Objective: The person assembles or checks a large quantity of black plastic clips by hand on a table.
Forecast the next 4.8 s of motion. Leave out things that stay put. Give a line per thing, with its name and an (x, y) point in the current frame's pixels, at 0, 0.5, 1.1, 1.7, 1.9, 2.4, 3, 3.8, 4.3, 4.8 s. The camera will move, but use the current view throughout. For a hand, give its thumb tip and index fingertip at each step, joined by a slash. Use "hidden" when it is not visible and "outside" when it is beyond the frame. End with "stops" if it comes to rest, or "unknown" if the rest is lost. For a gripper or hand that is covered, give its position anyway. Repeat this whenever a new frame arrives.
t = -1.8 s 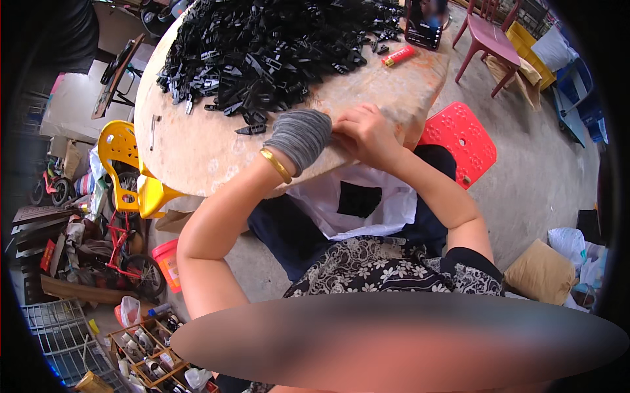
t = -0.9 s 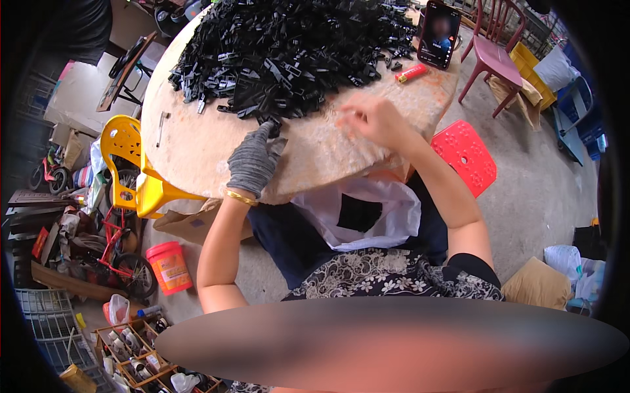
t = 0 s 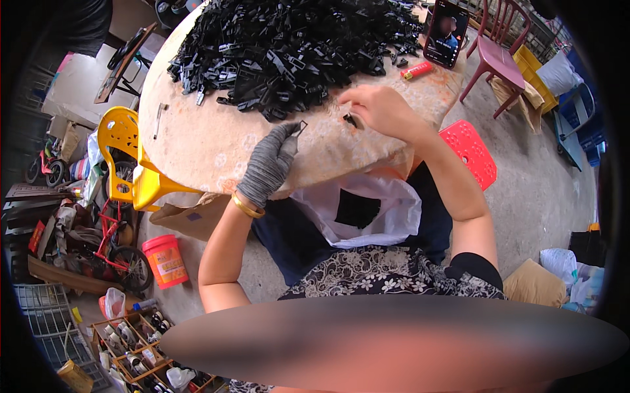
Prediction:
long black clip piece: (298, 130) (324, 131) (326, 141) (338, 140) (338, 142) (338, 148) hidden hidden hidden hidden
small black clip piece: (351, 121) (341, 132) (340, 137) (342, 139) (342, 141) (343, 147) hidden hidden hidden hidden
small black clip piece: hidden (364, 89) (364, 89) (364, 89) (364, 89) (364, 89) hidden hidden (355, 117) (348, 128)
left hand: (297, 143)/(295, 129) (322, 139)/(316, 130) (324, 148)/(320, 138) (336, 146)/(323, 134) (335, 146)/(326, 134) (328, 153)/(341, 115) (341, 183)/(344, 144) (348, 187)/(377, 162) (319, 132)/(307, 103) (280, 114)/(267, 111)
right hand: (354, 115)/(355, 112) (350, 135)/(348, 128) (346, 141)/(341, 131) (349, 146)/(350, 137) (340, 147)/(344, 138) (349, 152)/(343, 138) (362, 113)/(356, 100) (355, 115)/(347, 109) (361, 113)/(348, 108) (359, 125)/(351, 120)

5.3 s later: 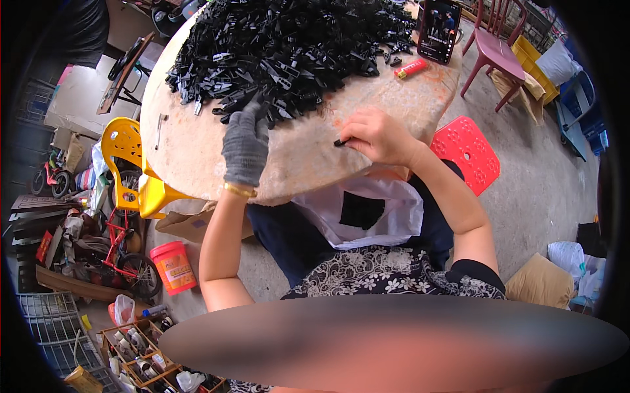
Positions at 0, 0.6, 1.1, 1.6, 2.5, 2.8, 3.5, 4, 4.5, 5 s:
small black clip piece: (340, 143) (341, 146) (340, 145) (343, 146) (345, 178) hidden hidden hidden hidden hidden
long black clip piece: hidden (327, 154) (333, 151) (339, 151) (334, 181) hidden hidden hidden hidden hidden
long black clip piece: hidden hidden hidden hidden hidden hidden (303, 143) (316, 150) (319, 150) (326, 162)
small black clip piece: hidden hidden hidden hidden hidden hidden (328, 140) (329, 144) (329, 145) (338, 158)
left hand: (260, 121)/(258, 102) (317, 164)/(320, 151) (330, 156)/(323, 149) (334, 151)/(329, 138) (310, 168)/(310, 133) (279, 118)/(267, 103) (295, 154)/(293, 141) (312, 159)/(309, 144) (315, 155)/(308, 149) (327, 150)/(318, 143)
right hand: (351, 146)/(345, 138) (350, 148)/(341, 136) (348, 149)/(344, 139) (352, 152)/(350, 143) (354, 179)/(350, 167) (328, 125)/(327, 118) (336, 140)/(326, 128) (337, 147)/(325, 134) (338, 148)/(333, 137) (339, 151)/(340, 145)

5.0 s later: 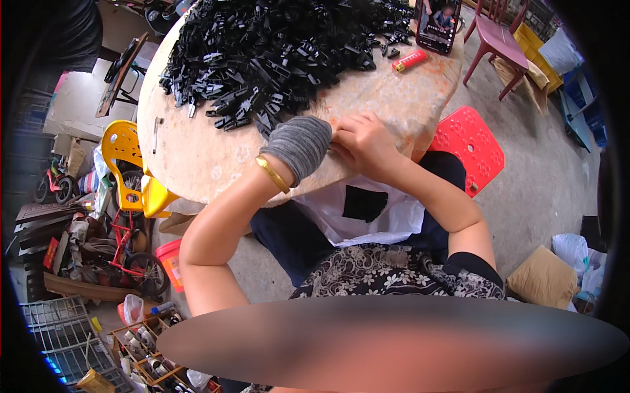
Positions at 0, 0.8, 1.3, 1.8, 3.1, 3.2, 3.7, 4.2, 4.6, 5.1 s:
long black clip piece: (323, 162) (335, 185) hidden hidden hidden hidden hidden hidden hidden hidden
small black clip piece: (334, 157) (348, 180) hidden hidden hidden hidden hidden hidden hidden hidden
long black clip piece: hidden hidden hidden (278, 133) (334, 143) (333, 144) (332, 150) (331, 156) (346, 195) hidden
small black clip piece: hidden hidden hidden (338, 119) (337, 141) (336, 142) (336, 148) (335, 154) (359, 193) hidden
left hand: (324, 148)/(314, 142) (326, 188)/(324, 147) (275, 134)/(264, 122) (275, 146)/(276, 133) (328, 147)/(319, 139) (328, 143)/(322, 136) (325, 144)/(322, 139) (339, 165)/(341, 122) (299, 147)/(294, 120) (288, 126)/(277, 105)
right hand: (336, 150)/(337, 143) (353, 188)/(344, 172) (329, 77)/(325, 65) (344, 121)/(332, 109) (341, 145)/(340, 138) (337, 147)/(338, 139) (339, 147)/(341, 141) (341, 162)/(339, 145) (346, 152)/(337, 140) (346, 76)/(341, 67)

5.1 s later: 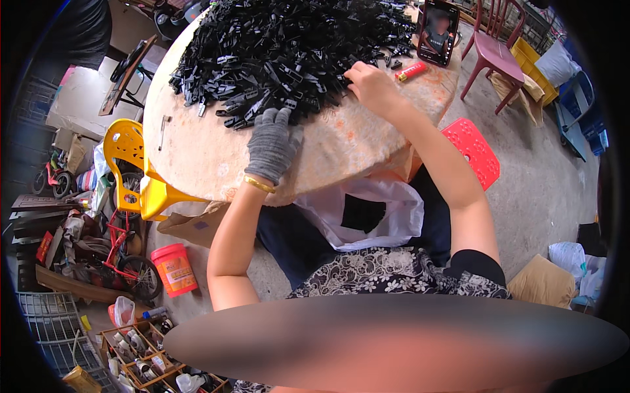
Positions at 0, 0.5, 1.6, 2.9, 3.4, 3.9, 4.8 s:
long black clip piece: hidden (274, 127) (327, 150) (336, 153) (342, 177) (347, 201) hidden
small black clip piece: hidden hidden (336, 146) (340, 149) (347, 170) (353, 193) hidden
small black clip piece: hidden (352, 108) (352, 108) (352, 108) (352, 108) (352, 108) (343, 129)
left hand: (296, 129)/(286, 109) (271, 132)/(274, 116) (324, 164)/(326, 144) (333, 156)/(324, 146) (331, 172)/(336, 132) (330, 113)/(338, 97) (323, 137)/(332, 122)
right hand: (352, 85)/(348, 76) (349, 129)/(344, 122) (339, 153)/(335, 146) (349, 155)/(351, 149) (339, 161)/(340, 148) (354, 137)/(346, 127) (351, 129)/(347, 124)

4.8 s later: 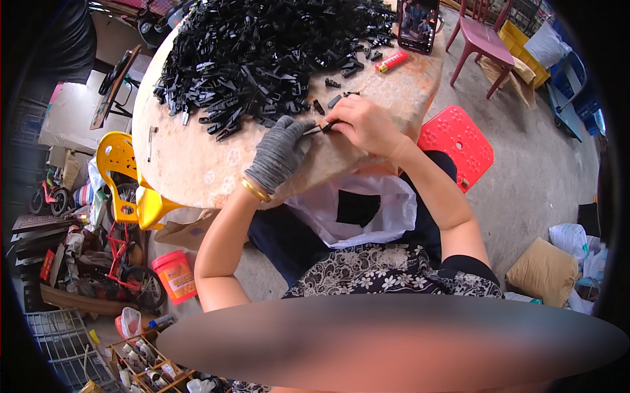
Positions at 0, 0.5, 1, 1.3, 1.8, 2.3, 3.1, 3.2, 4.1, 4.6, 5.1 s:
long black clip piece: (311, 131) (316, 133) (320, 130) (320, 130) (320, 130) (319, 130) (345, 187) hidden hidden hidden hidden
small black clip piece: (327, 127) (329, 129) (326, 128) (327, 128) (328, 128) (329, 128) (344, 180) hidden hidden hidden hidden
small black clip piece: (351, 94) (351, 94) (351, 94) (351, 94) (351, 94) (351, 94) (351, 94) (351, 94) (333, 116) (323, 127) (322, 132)
long black clip piece: hidden hidden hidden hidden hidden hidden hidden hidden (289, 132) (296, 139) (308, 138)
left hand: (307, 136)/(315, 119) (312, 142)/(317, 129) (320, 131)/(316, 124) (327, 135)/(321, 124) (324, 129)/(322, 126) (315, 132)/(318, 110) (269, 132)/(273, 112) (270, 127)/(274, 108) (282, 148)/(277, 140) (292, 153)/(286, 138) (302, 144)/(303, 134)
right hand: (336, 126)/(331, 120) (337, 130)/(330, 125) (332, 133)/(329, 124) (335, 134)/(335, 126) (337, 132)/(341, 121) (338, 129)/(337, 121) (343, 172)/(338, 166) (341, 133)/(337, 125) (343, 127)/(333, 124) (328, 132)/(325, 125) (330, 133)/(324, 128)

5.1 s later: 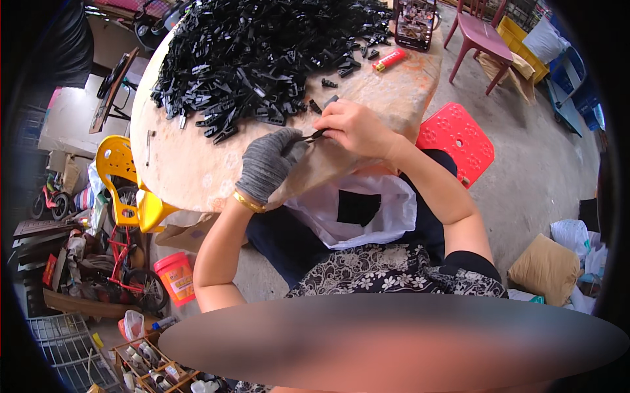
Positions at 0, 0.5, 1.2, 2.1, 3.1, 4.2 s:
small black clip piece: (318, 134) (318, 135) (319, 135) hidden (328, 164) (328, 164)
long black clip piece: (304, 140) (307, 139) (315, 138) hidden (311, 171) (311, 171)
small black clip piece: (331, 100) (331, 100) (331, 100) (331, 100) (336, 142) hidden
left hand: (298, 146)/(299, 136) (301, 148)/(299, 135) (315, 142)/(305, 131) (325, 168)/(322, 122) (265, 139)/(269, 119) (274, 135)/(270, 123)
right hand: (327, 134)/(320, 129) (326, 135)/(320, 130) (328, 138)/(333, 132) (327, 162)/(319, 144) (350, 140)/(340, 133) (340, 148)/(330, 146)

